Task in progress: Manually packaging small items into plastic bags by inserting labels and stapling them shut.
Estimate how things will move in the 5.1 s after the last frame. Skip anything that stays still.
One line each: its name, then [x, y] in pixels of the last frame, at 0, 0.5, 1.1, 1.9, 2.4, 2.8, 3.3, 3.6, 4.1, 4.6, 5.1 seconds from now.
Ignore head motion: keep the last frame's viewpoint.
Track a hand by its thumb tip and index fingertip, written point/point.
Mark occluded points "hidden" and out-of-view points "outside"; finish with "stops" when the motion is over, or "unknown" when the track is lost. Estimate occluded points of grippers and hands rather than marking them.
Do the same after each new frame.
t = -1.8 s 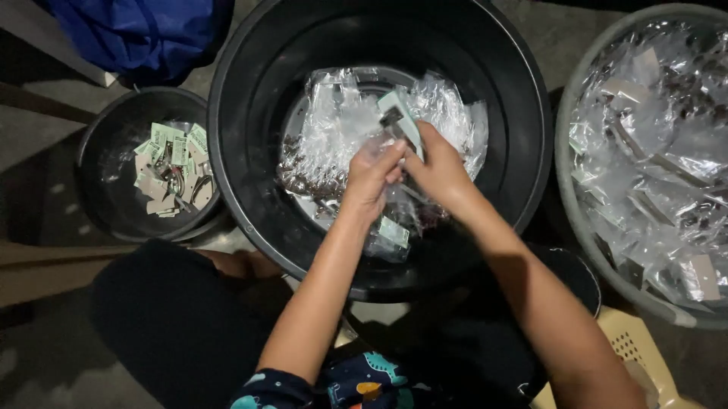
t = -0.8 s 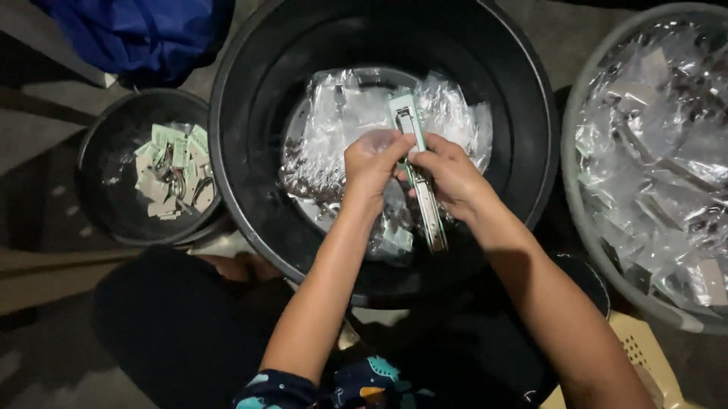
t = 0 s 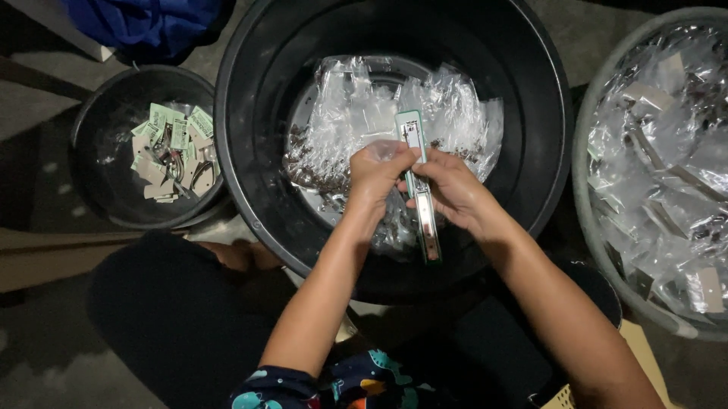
green and white stapler: [419, 184] [416, 183] [413, 177] [413, 189] [411, 188] [412, 198] [411, 187] [399, 171] [509, 123] [613, 102] [561, 117]
green label card with stapled bags: [394, 233] [394, 233] [394, 233] [394, 233] [394, 233] [394, 233] [394, 233] [394, 233] [394, 233] [402, 216] [441, 110]
small clear bag of dark pieces: [384, 151] [384, 153] [380, 147] [377, 142] [376, 135] [378, 142] [368, 140] [358, 136] [419, 126] [395, 195] [394, 37]
left hand: [419, 156]/[409, 148] [415, 156]/[405, 148] [410, 152]/[400, 146] [407, 165]/[387, 142] [406, 167]/[383, 127] [399, 170]/[375, 145] [403, 153]/[356, 125] [393, 133]/[375, 131] [441, 164]/[402, 104] [391, 207]/[409, 190] [421, 85]/[394, 61]
right hand: [412, 167]/[405, 157] [409, 166]/[403, 157] [400, 158]/[400, 155] [398, 181]/[394, 161] [396, 178]/[392, 156] [397, 183]/[391, 164] [398, 167]/[392, 158] [385, 206]/[384, 195] [538, 108]/[519, 103] [612, 84]/[629, 99] [623, 66]/[589, 90]

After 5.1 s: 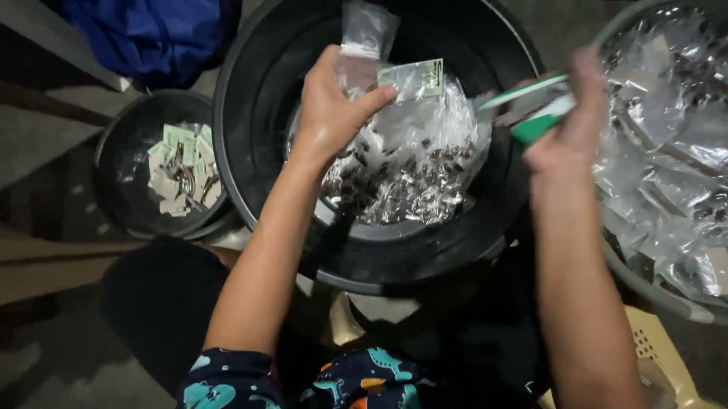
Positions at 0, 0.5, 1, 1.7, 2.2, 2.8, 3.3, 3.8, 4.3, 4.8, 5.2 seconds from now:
green and white stapler: [532, 107] [488, 112] [510, 100] [530, 94] [527, 97] [549, 80] [514, 83] [509, 84] [510, 86] [492, 92] [535, 80]
green label card with stapled bags: [409, 108] [426, 115] [439, 109] [469, 101] [463, 120] [464, 135] [461, 155] [460, 154] [451, 143] [438, 145] [431, 148]
small clear bag of dark pieces: [364, 45] [395, 28] [394, 28] [449, 92] [443, 116] hidden hidden hidden hidden hidden hidden
left hand: [394, 87]/[366, 67] [396, 51]/[375, 54] [392, 1]/[378, 3] [481, 81]/[476, 53] [472, 126]/[477, 94] [459, 124]/[452, 111] [459, 141]/[446, 136] [461, 143]/[452, 138] [445, 129]/[435, 123] [431, 131]/[427, 125] [423, 130]/[422, 129]
right hand: [583, 53]/[557, 79] [460, 106]/[478, 88] [473, 96]/[501, 81] [471, 94]/[510, 73] [481, 104]/[505, 79] [557, 43]/[546, 40] [514, 42]/[516, 89] [506, 47]/[510, 88] [519, 48]/[508, 88] [532, 44]/[496, 71] [557, 40]/[546, 73]

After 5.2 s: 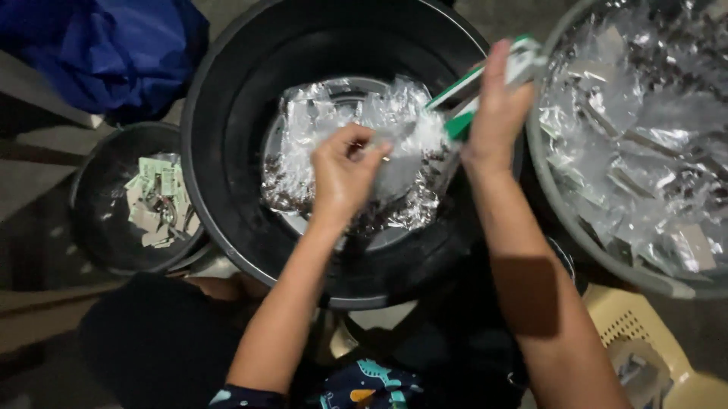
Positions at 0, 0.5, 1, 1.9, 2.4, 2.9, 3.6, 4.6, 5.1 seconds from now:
green and white stapler: [487, 86] [447, 98] [434, 107] [446, 119] [431, 121] [429, 129] [422, 132] [504, 112] [629, 184]
green label card with stapled bags: [392, 161] [408, 163] [407, 171] [380, 134] [387, 145] [361, 142] [381, 177] [428, 178] hidden
left hand: [388, 142]/[387, 141] [414, 148]/[403, 143] [413, 164]/[404, 151] [393, 139]/[349, 103] [372, 140]/[367, 112] [323, 80]/[330, 67] [390, 169]/[396, 118] [402, 239]/[407, 213] [344, 247]/[344, 225]
right hand: [502, 47]/[496, 78] [441, 60]/[450, 99] [420, 76]/[434, 109] [397, 132]/[420, 119] [395, 133]/[416, 127] [393, 147]/[415, 126] [401, 155]/[411, 131] [469, 141]/[483, 119] unknown

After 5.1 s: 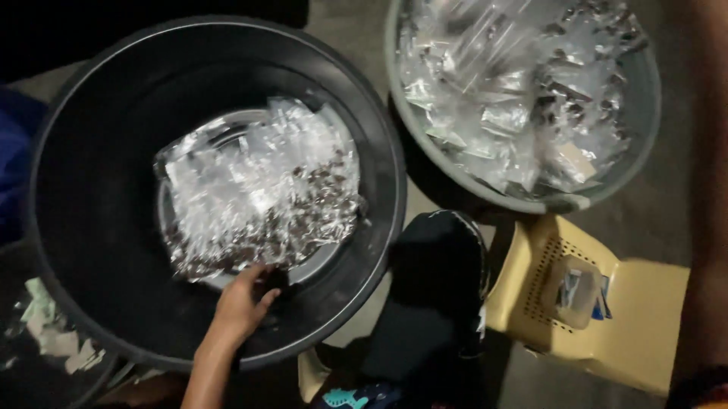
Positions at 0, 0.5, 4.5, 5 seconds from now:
green and white stapler: [494, 134] [579, 140] hidden [323, 171]
left hand: [277, 289]/[270, 267] [279, 292]/[273, 271] [113, 331]/[110, 327] outside

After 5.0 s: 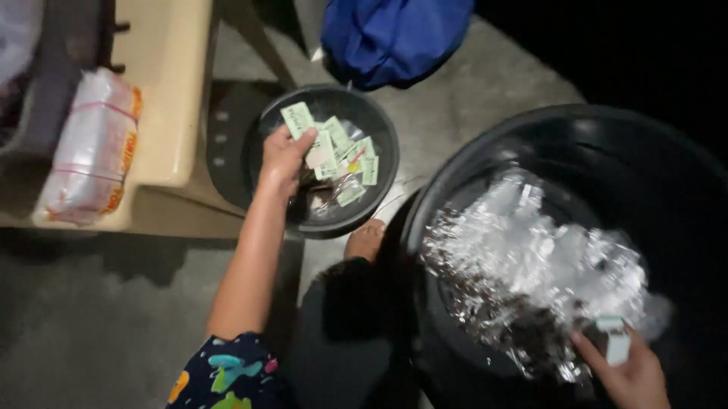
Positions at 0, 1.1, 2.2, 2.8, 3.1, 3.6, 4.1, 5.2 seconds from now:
green and white stapler: [612, 340] outside outside outside [699, 350] outside outside outside
green printed label card: [298, 120] [664, 376] [683, 324] [714, 340] [636, 312] outside outside outside
small clear bag of dark pieces: hidden hidden [537, 276] [485, 232] [644, 267] outside outside [677, 341]
left hand: [315, 132]/[313, 124] [499, 359]/[511, 342] [621, 237]/[617, 238] [522, 212]/[515, 204] [639, 261]/[626, 250] outside outside outside
right hand: [576, 336]/[594, 334] [697, 391]/outside [701, 348]/outside outside [653, 335]/[689, 343] outside outside outside

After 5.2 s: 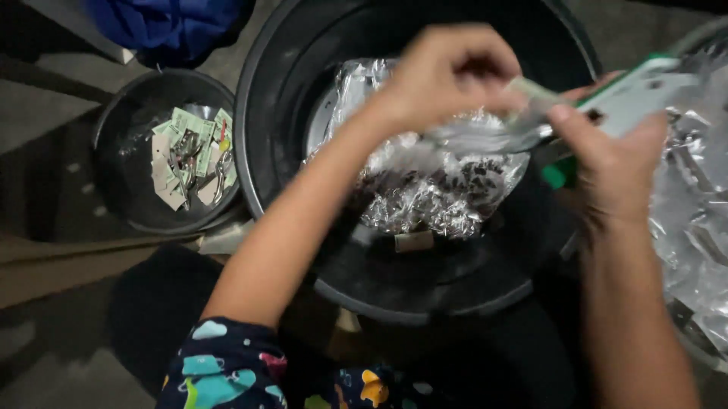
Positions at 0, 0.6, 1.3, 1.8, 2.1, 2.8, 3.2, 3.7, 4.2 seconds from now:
green and white stapler: [614, 110] [652, 124] [545, 100] [647, 128] [619, 141] [524, 83] [617, 99] [667, 115] [519, 122]
green printed label card: [535, 98] [559, 120] [558, 126] [557, 134] [505, 138] [457, 149] [539, 81] [583, 87] [448, 122]
small clear bag of dark pieces: [472, 139] [515, 150] [505, 169] [491, 194] [469, 209] [462, 197] [482, 129] [523, 126] [439, 163]
small clear bag of dark pieces: hidden [355, 122] [469, 107] [493, 171] [451, 203] [449, 199] [470, 132] [523, 117] [422, 162]
small clear bag of dark pieces: hidden hidden hidden hidden hidden hidden [341, 120] [354, 116] [414, 80]
left hand: [523, 110]/[516, 79] [342, 123]/[353, 122] [468, 100]/[432, 106] [487, 150]/[531, 157] [474, 157]/[484, 153] [457, 158]/[451, 155] [504, 88]/[509, 73] [358, 142]/[366, 142] [408, 68]/[390, 78]
right hand: [556, 106]/[598, 84] [586, 121]/[614, 116] [500, 102]/[532, 87] [543, 130]/[585, 120] [524, 142]/[558, 121] [505, 41]/[514, 89] [555, 100]/[621, 75] [600, 110]/[677, 87] [474, 135]/[507, 114]

